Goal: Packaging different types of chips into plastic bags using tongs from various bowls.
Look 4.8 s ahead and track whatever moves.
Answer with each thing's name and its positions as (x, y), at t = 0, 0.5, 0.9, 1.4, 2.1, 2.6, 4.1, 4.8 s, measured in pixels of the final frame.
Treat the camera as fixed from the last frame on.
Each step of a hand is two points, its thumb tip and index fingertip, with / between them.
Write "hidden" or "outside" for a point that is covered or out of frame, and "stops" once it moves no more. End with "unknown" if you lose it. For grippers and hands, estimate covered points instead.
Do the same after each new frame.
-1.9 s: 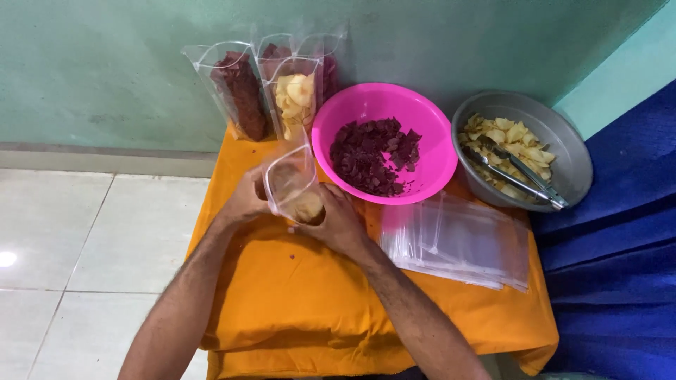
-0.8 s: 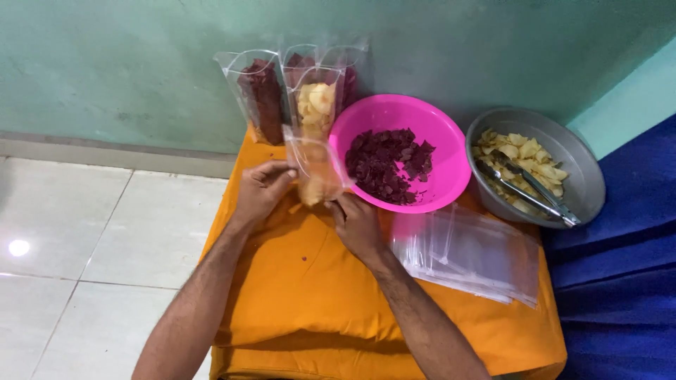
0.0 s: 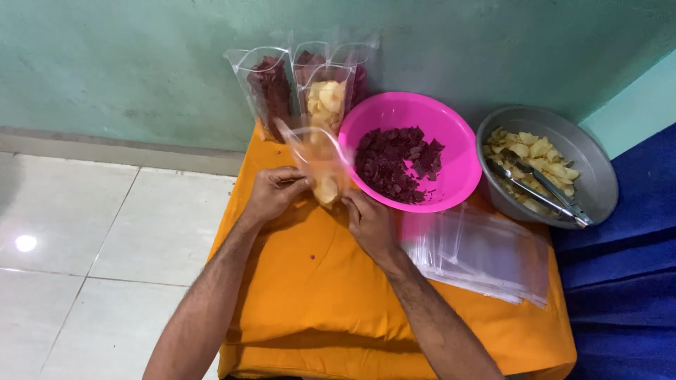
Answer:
clear plastic pouch partly filled with yellow chips: (319, 165) (317, 159) (323, 164) (332, 173) (327, 176) (325, 177) (309, 161) (307, 164)
left hand: (312, 183)/(313, 176) (309, 178)/(309, 170) (311, 179)/(313, 174) (313, 186)/(316, 183) (330, 218)/(313, 185) (331, 220)/(321, 196) (333, 209)/(327, 166) (333, 212)/(311, 171)
right hand: (343, 200)/(340, 197) (345, 197)/(343, 195) (345, 198)/(344, 198) (321, 224)/(336, 202) (327, 217)/(341, 199) (323, 219)/(335, 200) (326, 199)/(332, 175) (338, 203)/(332, 196)

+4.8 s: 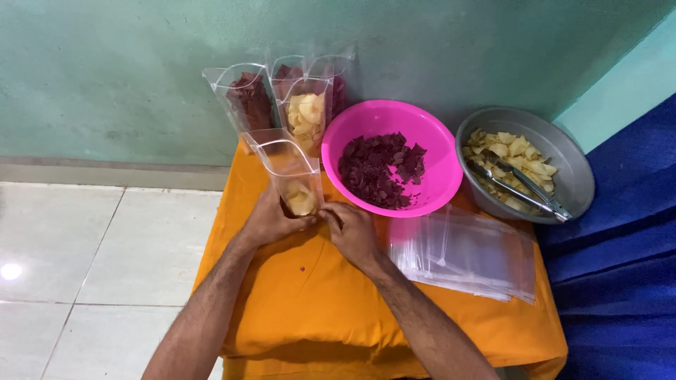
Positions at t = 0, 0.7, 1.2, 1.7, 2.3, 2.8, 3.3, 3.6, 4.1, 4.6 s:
clear plastic pouch partly filled with yellow chips: (292, 176) (303, 195) (305, 185) (319, 195) (314, 189) (314, 186) (314, 185) (314, 186) (313, 182) (313, 179)
metal tongs: (520, 187) (520, 187) (520, 187) (517, 174) (540, 163) (543, 160) (545, 161) (542, 159) (547, 161) (437, 202)
small portion of yellow chips: hidden hidden hidden hidden hidden hidden hidden hidden (498, 131) (376, 184)
left hand: (321, 222)/(296, 183) (329, 242)/(329, 220) (314, 212)/(294, 170) (308, 208)/(300, 174) (307, 197)/(290, 169) (307, 200)/(287, 168) (308, 201)/(288, 169) (309, 201)/(288, 169) (302, 192)/(282, 165) (299, 186)/(272, 162)
right hand: (324, 213)/(319, 207) (325, 209)/(325, 203) (343, 228)/(343, 228) (513, 190)/(519, 165) (547, 173)/(546, 163) (551, 168)/(554, 163) (544, 170)/(544, 152) (546, 164)/(542, 153) (552, 177)/(555, 152) (447, 227)/(444, 191)

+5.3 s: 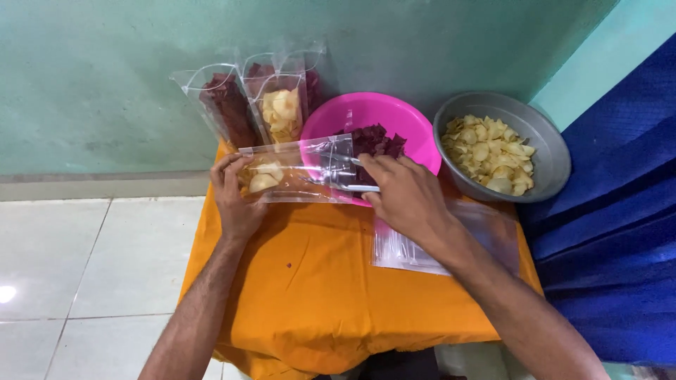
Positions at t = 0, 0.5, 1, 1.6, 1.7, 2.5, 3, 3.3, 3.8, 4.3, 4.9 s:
clear plastic pouch partly filled with yellow chips: (296, 172) (293, 173) (289, 166) (289, 165) (290, 166) (302, 182) (290, 169) stops
metal tongs: (354, 174) (360, 181) (526, 155) (518, 153) (512, 153) (363, 185) (369, 174) (505, 127) (512, 151) (535, 158) (523, 145)
small portion of yellow chips: hidden hidden hidden (470, 129) (461, 125) (306, 169) (292, 162) (283, 165) (288, 167) stops
left hand: (278, 182)/(251, 159) (270, 183)/(249, 159) (273, 177)/(247, 158) (271, 177)/(245, 158) (271, 178)/(246, 159) (284, 186)/(257, 164) (267, 182)/(247, 161) (262, 184)/(244, 159) (275, 182)/(253, 161) (273, 183)/(255, 161) (278, 184)/(252, 162)
right hand: (369, 197)/(359, 160) (369, 205)/(362, 170) (526, 169)/(529, 152) (516, 167)/(518, 152) (511, 163)/(516, 148) (373, 199)/(363, 176) (377, 196)/(379, 161) (499, 153)/(522, 111) (508, 166)/(513, 142) (546, 163)/(534, 151) (518, 138)/(517, 142)

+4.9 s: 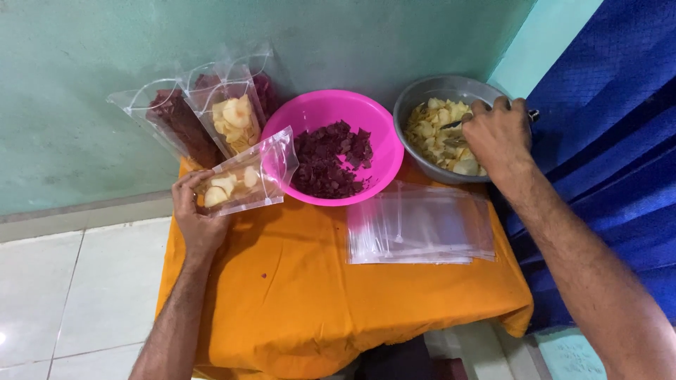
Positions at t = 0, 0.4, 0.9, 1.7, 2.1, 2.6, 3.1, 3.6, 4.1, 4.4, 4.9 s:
clear plastic pouch partly filled with yellow chips: (246, 177) (246, 177) (250, 177) (263, 182) (256, 179) (236, 178) (231, 177) (232, 174) (232, 180) (233, 174) (238, 173)
metal tongs: (481, 125) (489, 118) (474, 129) (320, 174) (325, 172) (463, 131) (461, 148) stops
small portion of yellow chips: hidden hidden (415, 119) (255, 171) (250, 176) hidden hidden hidden hidden hidden hidden
left hand: (240, 194)/(209, 175) (240, 194)/(209, 175) (223, 196)/(203, 173) (246, 193)/(213, 176) (237, 191)/(206, 174) (256, 207)/(245, 198) (271, 219)/(246, 179) (256, 207)/(238, 182) (263, 213)/(243, 178) (258, 202)/(242, 178) (261, 205)/(244, 189)
right hand: (476, 118)/(476, 122) (474, 117)/(477, 123) (482, 141)/(480, 116) (336, 197)/(323, 172) (345, 190)/(334, 157) (464, 150)/(484, 140) (388, 170)/(396, 172) (242, 223)/(262, 161) (247, 219)/(254, 175) (245, 223)/(252, 178) (256, 223)/(260, 181)

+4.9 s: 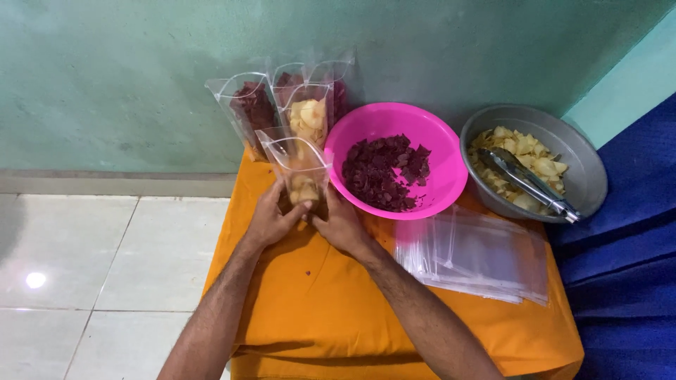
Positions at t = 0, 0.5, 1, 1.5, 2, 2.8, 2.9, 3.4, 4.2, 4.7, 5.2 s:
clear plastic pouch partly filled with yellow chips: (299, 172) (293, 175) (293, 174) (293, 171) (293, 174) (288, 175) (288, 172) (277, 173) (271, 189) (270, 190) (287, 192)
left hand: (315, 207)/(302, 188) (316, 209)/(294, 185) (309, 208)/(291, 194) (313, 207)/(304, 192) (327, 220)/(303, 178) (320, 209)/(273, 160) (317, 205)/(276, 163) (316, 204)/(277, 165) (281, 197)/(261, 165) (248, 211)/(271, 148) (297, 171)/(286, 173)
right hand: (306, 222)/(316, 182) (302, 217)/(314, 181) (302, 216)/(314, 178) (307, 223)/(316, 184) (313, 229)/(317, 188) (310, 229)/(313, 188) (307, 228)/(312, 186) (299, 228)/(308, 183) (290, 228)/(303, 188) (292, 240)/(294, 202) (290, 250)/(300, 196)

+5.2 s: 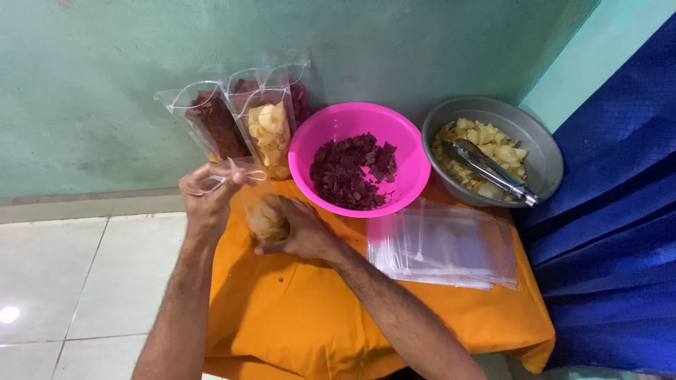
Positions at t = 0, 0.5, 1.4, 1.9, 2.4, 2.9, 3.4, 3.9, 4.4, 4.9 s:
clear plastic pouch partly filled with yellow chips: (248, 197) (256, 189) (268, 184) (264, 189) (248, 177) (255, 170) (258, 174) (253, 172) (264, 183) (282, 179)
metal tongs: (491, 172) (491, 172) (491, 172) (491, 172) (491, 172) (491, 172) (491, 172) (491, 172) (491, 172) (518, 144)
left hand: (255, 175)/(244, 178) (289, 237)/(278, 201) (283, 230)/(271, 193) (287, 227)/(272, 193) (275, 213)/(265, 178) (284, 214)/(255, 176) (286, 218)/(246, 165) (281, 210)/(244, 171) (288, 225)/(255, 169) (291, 222)/(265, 172)
right hand: (256, 255)/(264, 200) (274, 238)/(273, 194) (264, 235)/(276, 200) (276, 235)/(283, 197) (267, 238)/(278, 189) (280, 227)/(285, 194) (284, 214)/(284, 211) (287, 222)/(279, 204) (431, 166)/(425, 150) (513, 148)/(512, 137)

